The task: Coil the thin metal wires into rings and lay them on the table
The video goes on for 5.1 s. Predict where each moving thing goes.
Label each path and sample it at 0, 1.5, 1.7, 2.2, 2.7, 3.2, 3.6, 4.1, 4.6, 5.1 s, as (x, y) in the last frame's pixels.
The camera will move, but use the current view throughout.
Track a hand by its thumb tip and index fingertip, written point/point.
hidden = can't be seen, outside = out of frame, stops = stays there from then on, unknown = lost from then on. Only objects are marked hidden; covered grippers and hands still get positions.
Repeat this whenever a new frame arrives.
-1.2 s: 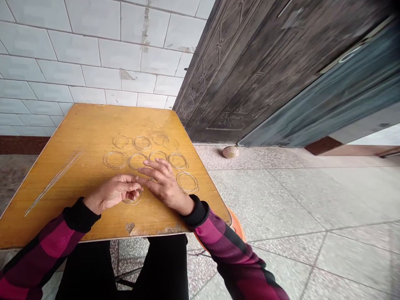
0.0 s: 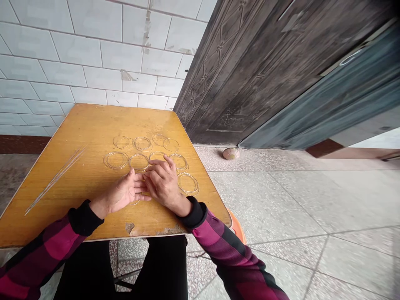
left hand: (133, 166)/(151, 178) (137, 167)/(139, 173) (138, 174)/(138, 175) (137, 181)/(142, 185) (139, 185)/(144, 184) (146, 202)/(140, 158) (146, 196)/(141, 160) (147, 191)/(142, 161) (146, 190)/(142, 162) (144, 199)/(137, 156)
right hand: (147, 174)/(143, 176) (149, 173)/(145, 176) (145, 174)/(144, 179) (139, 186)/(143, 190) (144, 187)/(142, 188) (148, 175)/(149, 178) (147, 175)/(148, 177) (148, 174)/(147, 175) (147, 174)/(143, 169) (148, 172)/(146, 167)

